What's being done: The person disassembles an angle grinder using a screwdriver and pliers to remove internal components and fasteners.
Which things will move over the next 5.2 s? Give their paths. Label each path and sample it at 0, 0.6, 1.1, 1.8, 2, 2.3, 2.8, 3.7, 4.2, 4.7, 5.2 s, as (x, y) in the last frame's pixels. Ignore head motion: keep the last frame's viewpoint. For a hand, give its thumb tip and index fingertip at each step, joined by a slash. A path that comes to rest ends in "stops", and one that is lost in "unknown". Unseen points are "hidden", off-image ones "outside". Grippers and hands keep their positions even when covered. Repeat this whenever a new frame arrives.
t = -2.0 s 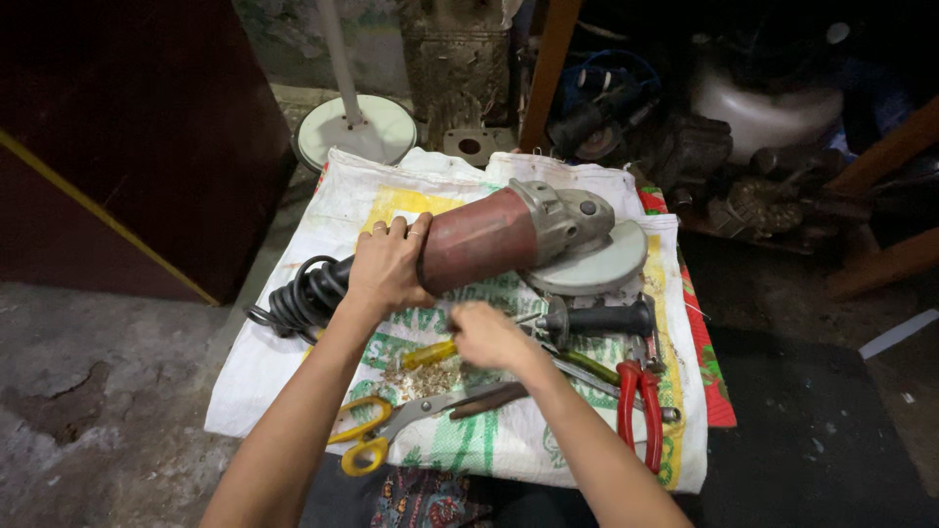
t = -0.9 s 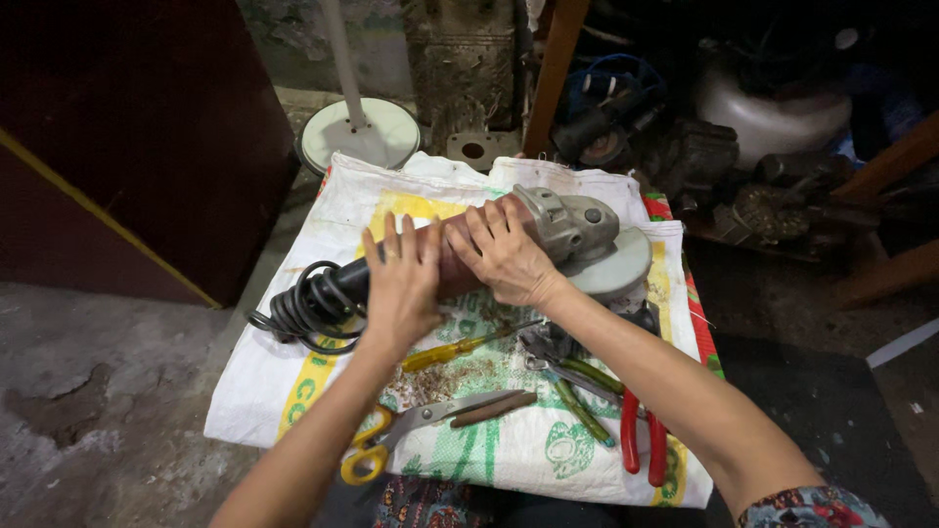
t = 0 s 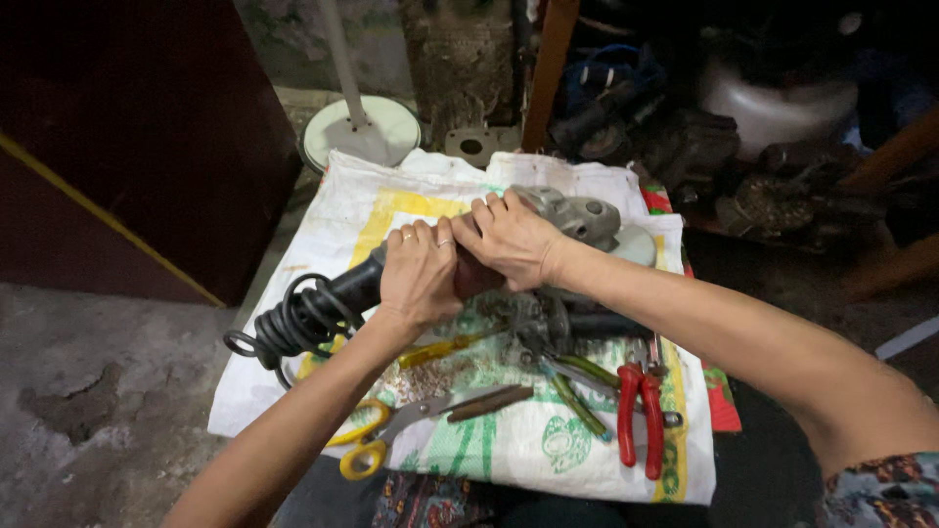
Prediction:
red and grey angle grinder: (481, 252) (469, 236) (469, 231) (470, 224) (472, 230) (478, 230) (494, 264) (469, 260) (461, 269) stops
yellow-handled screwdriver: (458, 342) (458, 342) (458, 342) (458, 342) (458, 342) (458, 342) (458, 342) (459, 285) (420, 208) (413, 208) (409, 211)
left hand: (450, 294)/(437, 221) (453, 294)/(427, 236) (445, 290)/(420, 226) (441, 293)/(416, 223) (451, 295)/(420, 225) (451, 286)/(436, 204) (460, 311)/(456, 224) (368, 205)/(402, 209) (406, 250)/(426, 235) (416, 261)/(419, 246) (414, 263)/(417, 248)
right hand: (507, 280)/(460, 215) (474, 273)/(443, 213) (482, 261)/(439, 205) (514, 211)/(512, 186) (521, 206)/(526, 196) (528, 208)/(540, 211) (570, 238)/(573, 237) (457, 293)/(452, 284) (419, 203)/(403, 112) (412, 199)/(390, 111) (406, 203)/(380, 114)

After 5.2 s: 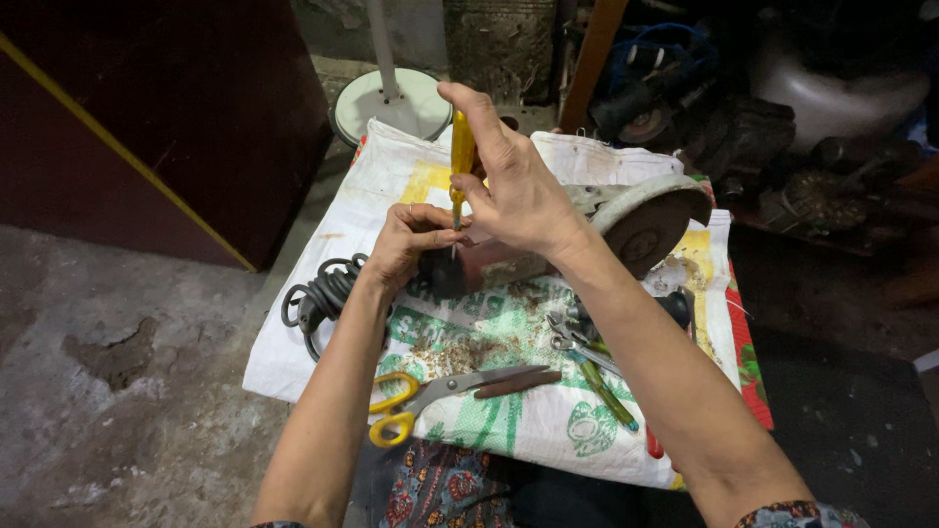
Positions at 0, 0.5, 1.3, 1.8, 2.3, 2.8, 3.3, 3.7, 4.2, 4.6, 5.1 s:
left hand: (455, 240)/(459, 225) (453, 241)/(455, 230) (464, 241)/(466, 241) (465, 235)/(477, 227) (468, 234)/(467, 230) (463, 230)/(463, 225) (469, 226)/(464, 223) (471, 228)/(466, 227) (467, 227)/(472, 221) (472, 224)/(466, 221) (464, 240)/(468, 235)
right hand: (460, 178)/(446, 82) (454, 178)/(450, 92) (429, 139)/(470, 113) (452, 166)/(453, 136) (435, 149)/(480, 129) (418, 171)/(433, 151) (425, 108)/(433, 146) (457, 81)/(450, 147) (442, 79)/(462, 151) (475, 55)/(479, 135) (403, 84)/(412, 139)

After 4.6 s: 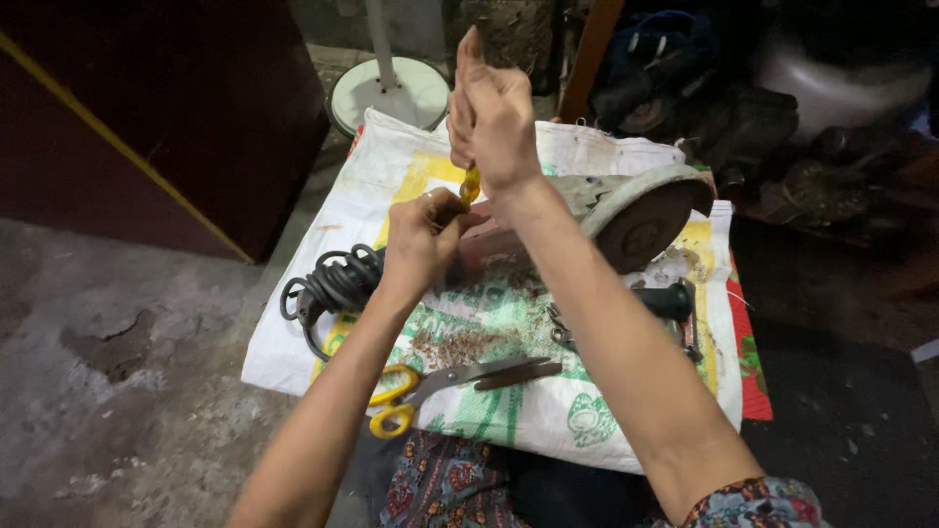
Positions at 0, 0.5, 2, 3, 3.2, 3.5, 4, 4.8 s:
left hand: (470, 218)/(463, 215) (461, 234)/(465, 229) (469, 219)/(448, 218) (459, 215)/(457, 208) (460, 215)/(457, 210) (462, 212)/(457, 212) (465, 217)/(464, 214) (472, 213)/(471, 213)
right hand: (473, 46)/(476, 128) (401, 75)/(410, 131) (415, 49)/(426, 126) (435, 43)/(437, 119) (430, 42)/(433, 117) (435, 37)/(432, 110) (453, 60)/(444, 130) (474, 48)/(456, 118)

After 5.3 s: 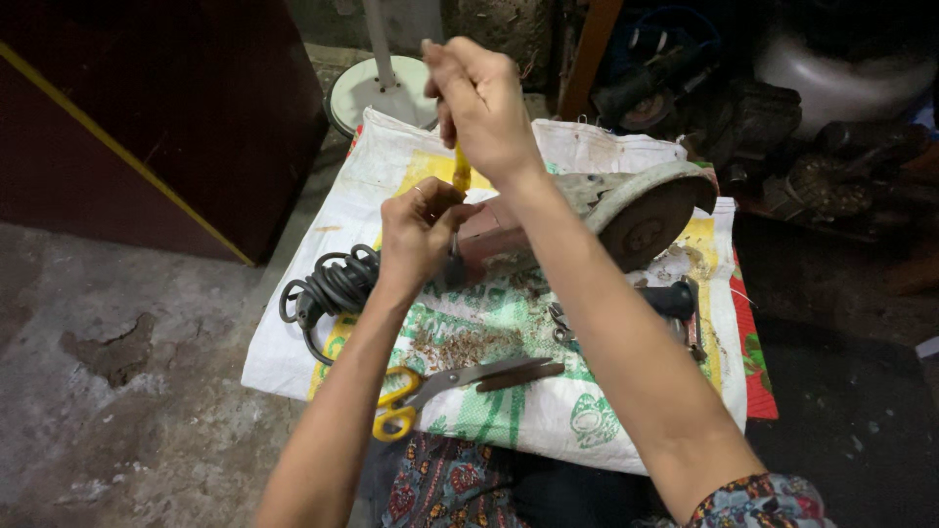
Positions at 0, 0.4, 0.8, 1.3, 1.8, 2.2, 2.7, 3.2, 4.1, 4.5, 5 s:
yellow-handled screwdriver: (461, 172) (466, 171) (467, 173) (447, 179) (459, 177) (458, 178) (460, 178) (463, 175) (463, 182) (468, 163) (476, 189)
left hand: (472, 209)/(457, 209) (479, 212)/(454, 208) (459, 218)/(464, 211) (462, 216)/(446, 218) (464, 219)/(461, 213) (461, 219)/(458, 214) (451, 219)/(457, 214) (463, 217)/(461, 211) (468, 220)/(467, 213) (465, 221)/(471, 215) (469, 234)/(453, 231)
right hand: (431, 46)/(439, 102) (462, 30)/(480, 113) (470, 43)/(476, 114) (402, 79)/(422, 101) (423, 87)/(435, 129) (432, 83)/(439, 129) (434, 81)/(436, 131) (439, 77)/(437, 129) (455, 38)/(448, 97) (456, 49)/(465, 104) (462, 90)/(475, 129)

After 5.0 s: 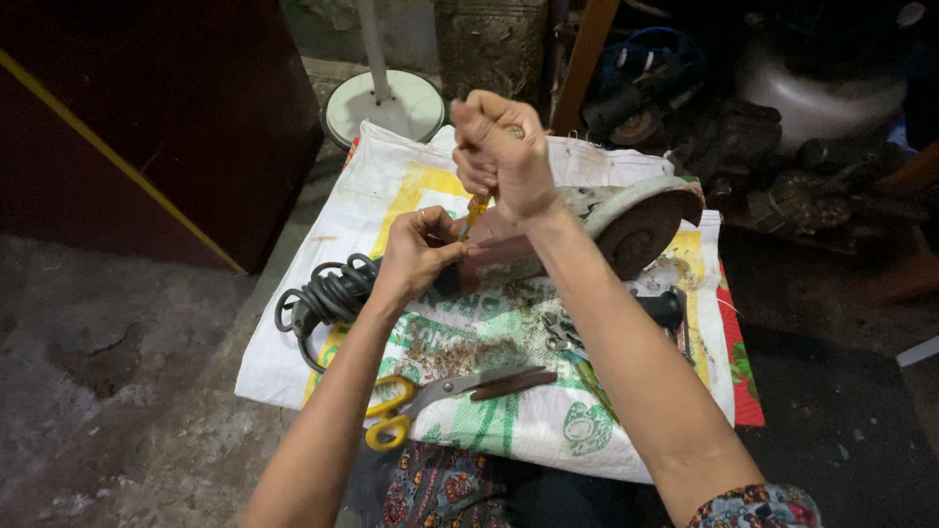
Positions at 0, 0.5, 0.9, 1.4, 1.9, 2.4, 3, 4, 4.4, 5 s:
yellow-handled screwdriver: (478, 202) (472, 196) (470, 186) (517, 189) (533, 189) (531, 186) (526, 190) (523, 191) (507, 197) (503, 182)
left hand: (469, 245)/(454, 242) (461, 241)/(468, 236) (461, 244)/(442, 233) (479, 300)/(455, 224) (421, 294)/(410, 259) (416, 300)/(410, 250) (439, 269)/(470, 232) (435, 299)/(472, 238) (487, 298)/(464, 218) (476, 286)/(468, 214)
right hand: (465, 109)/(477, 146) (436, 126)/(444, 152) (429, 197)/(464, 192) (483, 180)/(495, 192) (499, 184)/(507, 191) (495, 186)/(505, 191) (488, 191)/(498, 195) (485, 195)/(497, 197) (472, 199)/(485, 201) (468, 196)/(477, 193)

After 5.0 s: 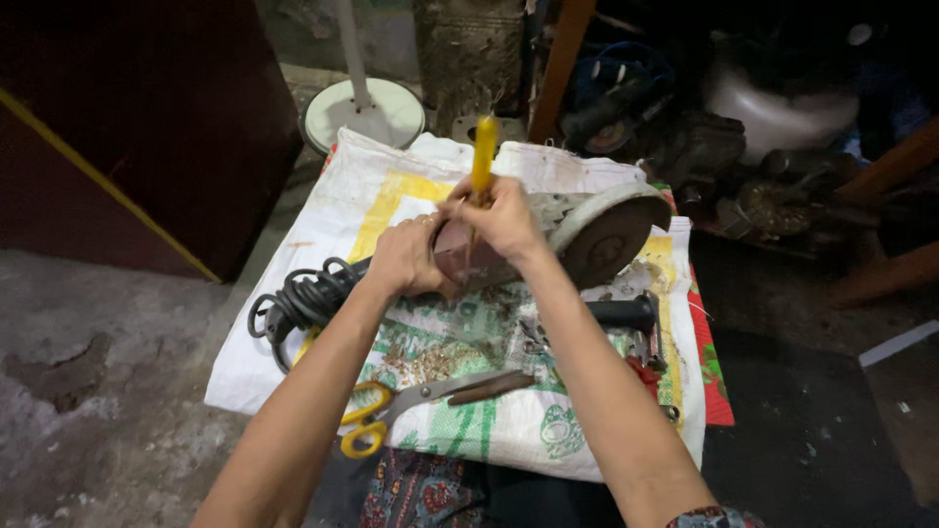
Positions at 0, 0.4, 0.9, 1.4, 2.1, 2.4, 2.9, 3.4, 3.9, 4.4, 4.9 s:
yellow-handled screwdriver: (478, 191) (483, 182) (476, 183) (474, 183) (429, 152) (428, 149) (425, 155) (423, 150) (424, 151) (409, 154) (410, 156)
left hand: (453, 294)/(445, 222) (461, 289)/(429, 222) (462, 279)/(426, 219) (459, 265)/(417, 215) (451, 261)/(407, 204) (448, 257)/(422, 215) (462, 265)/(405, 204) (417, 219)/(430, 212) (424, 210)/(430, 206) stops
right hand: (444, 204)/(453, 202) (449, 156)/(467, 164) (439, 168)/(501, 102) (444, 159)/(503, 94) (394, 133)/(435, 57) (386, 136)/(426, 54) (386, 134)/(416, 65) (400, 125)/(415, 62) (388, 129)/(417, 59) (392, 120)/(378, 60) (389, 121)/(378, 58)

